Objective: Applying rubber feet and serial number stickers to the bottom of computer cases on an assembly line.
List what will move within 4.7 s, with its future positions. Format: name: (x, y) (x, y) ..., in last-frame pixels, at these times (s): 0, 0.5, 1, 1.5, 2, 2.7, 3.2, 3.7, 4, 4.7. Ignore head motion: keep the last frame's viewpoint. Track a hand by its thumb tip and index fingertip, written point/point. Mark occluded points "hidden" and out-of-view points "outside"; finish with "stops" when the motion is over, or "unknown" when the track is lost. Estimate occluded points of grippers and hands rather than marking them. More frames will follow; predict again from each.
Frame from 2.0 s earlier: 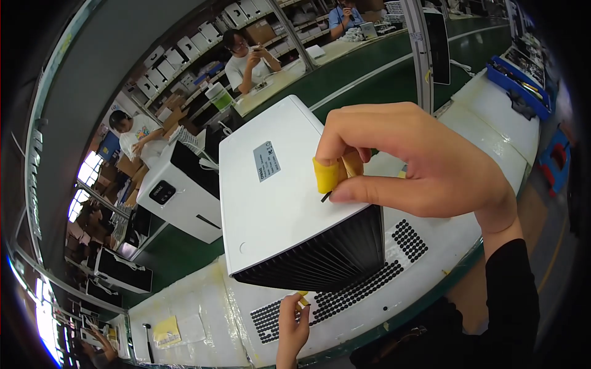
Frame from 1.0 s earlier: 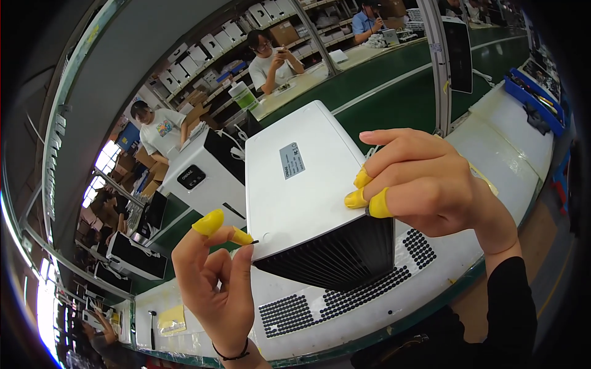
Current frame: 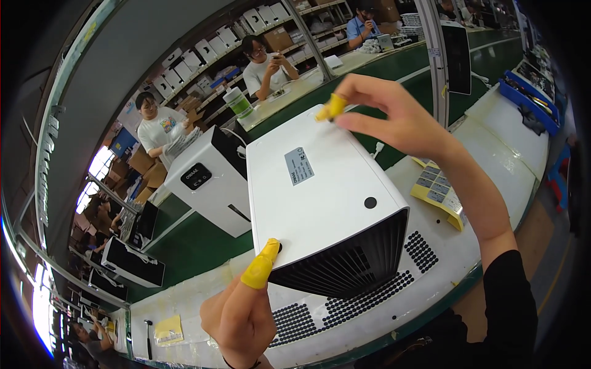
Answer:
white case with black grille: (325, 208) (336, 201) (330, 203) (327, 200) (322, 200) (330, 183) (367, 130) (364, 93) (360, 94) (397, 88)
white case with black grille: (212, 180) (212, 180) (212, 180) (212, 180) (212, 180) (212, 180) (212, 180) (212, 180) (212, 180) (299, 119)
black round rubber foot: (331, 119) (323, 115) (318, 120) hidden hidden (315, 121) hidden hidden hidden hidden
left hand: (268, 261)/(260, 247) (218, 258)/(190, 239) (239, 203)/(206, 178) (263, 145)/(240, 119) (260, 146)/(250, 110) (268, 147)/(266, 131) (287, 223)/(286, 213) (303, 265)/(301, 257) (233, 178)/(225, 180) (223, 139)/(219, 144)
right hand: (354, 125)/(350, 113) (327, 114)/(330, 109) (319, 117)/(312, 109) (316, 119)/(304, 113) (314, 120)/(302, 114) (382, 254)/(370, 162) (350, 91)/(351, 66) (344, 86)/(362, 63) (346, 88)/(361, 61) (344, 133)/(342, 140)

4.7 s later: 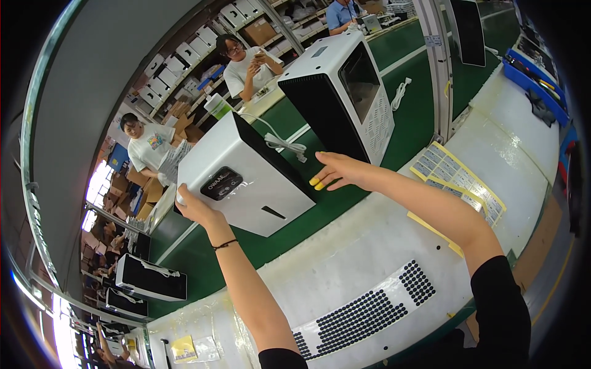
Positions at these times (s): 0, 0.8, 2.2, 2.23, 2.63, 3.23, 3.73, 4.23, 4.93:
white case with black grille: (245, 175) (272, 225) (279, 255) stops
yellow sheet of silver labels: (448, 208) (448, 208) (447, 213) (448, 212) (453, 233) (455, 251) (447, 270) (433, 283) (423, 297)
left hand: (182, 184)/(181, 185) (220, 217)/(216, 196) outside outside (445, 239)/(393, 217) (438, 264)/(428, 239) (433, 272)/(442, 252) (429, 266)/(421, 233) (405, 237)/(375, 227)
right hand: (316, 156)/(316, 159) (338, 159)/(324, 181) (458, 188)/(463, 162) (463, 192)/(468, 167) (485, 235)/(488, 221) (472, 244)/(477, 234) (441, 289)/(481, 250) (437, 280)/(446, 271) (462, 225)/(460, 223)

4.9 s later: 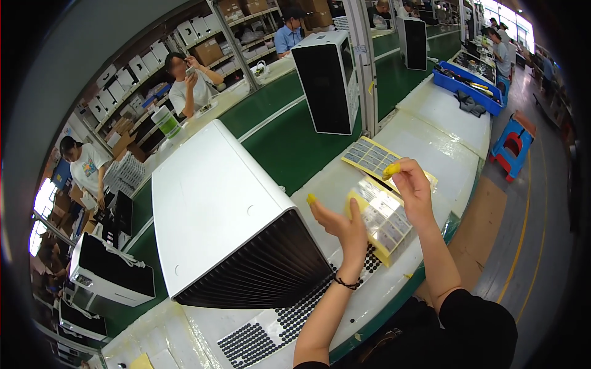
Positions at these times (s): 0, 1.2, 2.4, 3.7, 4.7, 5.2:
white case with black grille: (233, 223) (262, 272) (281, 279) (229, 277) (198, 268) (198, 268)
silver serial number sticker: hidden (205, 246) (243, 288) (155, 224) stops
left hand: (348, 203)/(319, 197) (233, 367)/(180, 352) (251, 346)/outside outside/(142, 363) (241, 342)/(230, 333) (270, 348)/(265, 339)
right hand: (395, 176)/(393, 174) (180, 237)/(142, 180) (225, 279)/(155, 216) (208, 148)/(196, 126) (355, 291)/(348, 287) (350, 290)/(343, 287)

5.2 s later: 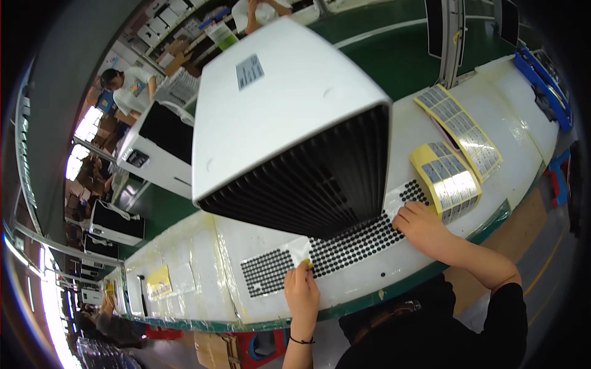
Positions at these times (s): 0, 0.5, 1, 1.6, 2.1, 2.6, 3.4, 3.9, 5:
white case with black grille: (295, 134) (295, 134) (295, 134) (295, 134) (295, 134) (295, 134) (295, 134) (295, 134) (290, 147)
black round rubber foot: hidden (368, 84) (321, 110) hidden hidden hidden (333, 132) stops
black round rubber foot: hidden hidden (293, 254) (210, 200) (221, 178) (229, 173) (236, 176) (240, 178) (226, 189)
black round rubber foot: hidden hidden hidden hidden (338, 128) (331, 111) (273, 35) (270, 40) hidden
left hand: (309, 274)/(307, 264) (305, 265)/(303, 254) (292, 264)/(275, 251) (190, 217)/(142, 197) (203, 186)/(171, 159) (211, 217)/(203, 206) (229, 222)/(232, 206) (205, 220)/(191, 202) (208, 79)/(192, 49)
right hand: (406, 231)/(400, 225) (385, 104)/(388, 78) (340, 125)/(333, 97) (350, 133)/(366, 127) (356, 132)/(372, 120) (351, 120)/(363, 98) (278, 36)/(281, 31) (289, 39)/(290, 34) (268, 43)/(256, 34)

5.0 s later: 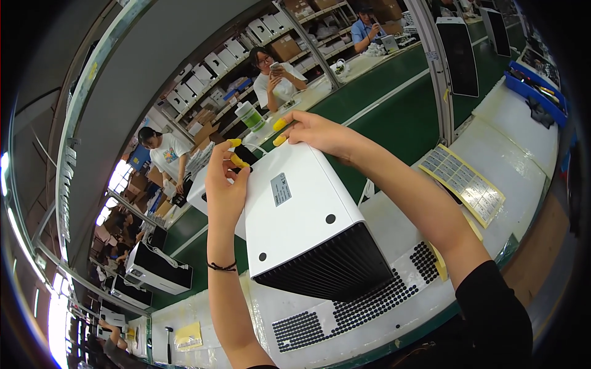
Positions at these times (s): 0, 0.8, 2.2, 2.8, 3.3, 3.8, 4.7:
white case with black grille: (312, 223) (310, 221) (330, 123) (344, 115) stops
white case with black grille: (199, 189) (199, 189) (199, 189) (268, 168) (271, 164) (325, 221) (322, 219)
left hand: (247, 169)/(233, 145) (241, 169)/(234, 153) (247, 238)/(241, 231) (217, 164)/(209, 175) (227, 179)/(214, 174) (270, 226)/(267, 204) (356, 284)/(273, 280)
right hand: (289, 142)/(280, 131) (314, 136)/(316, 123) (339, 104)/(351, 76) (358, 173)/(361, 171) (348, 162)/(343, 188) (363, 176)/(346, 190) (325, 166)/(320, 147)

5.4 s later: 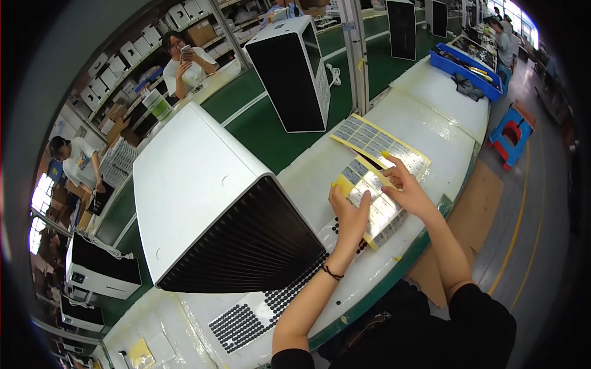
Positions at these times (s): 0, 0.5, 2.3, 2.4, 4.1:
white case with black grille: (220, 208) (220, 208) (220, 208) (220, 208) (254, 261)
yellow sheet of silver labels: (372, 201) (375, 200) (359, 211) (359, 211) (330, 310)
left hand: (362, 193)/(335, 184) (359, 185)/(352, 177) (338, 197)/(327, 182) (338, 197)/(326, 182) outside/(144, 357)
right hand: (383, 191)/(384, 161) (379, 191)/(385, 161) (349, 199)/(348, 187) (349, 201)/(348, 190) (161, 265)/(101, 163)

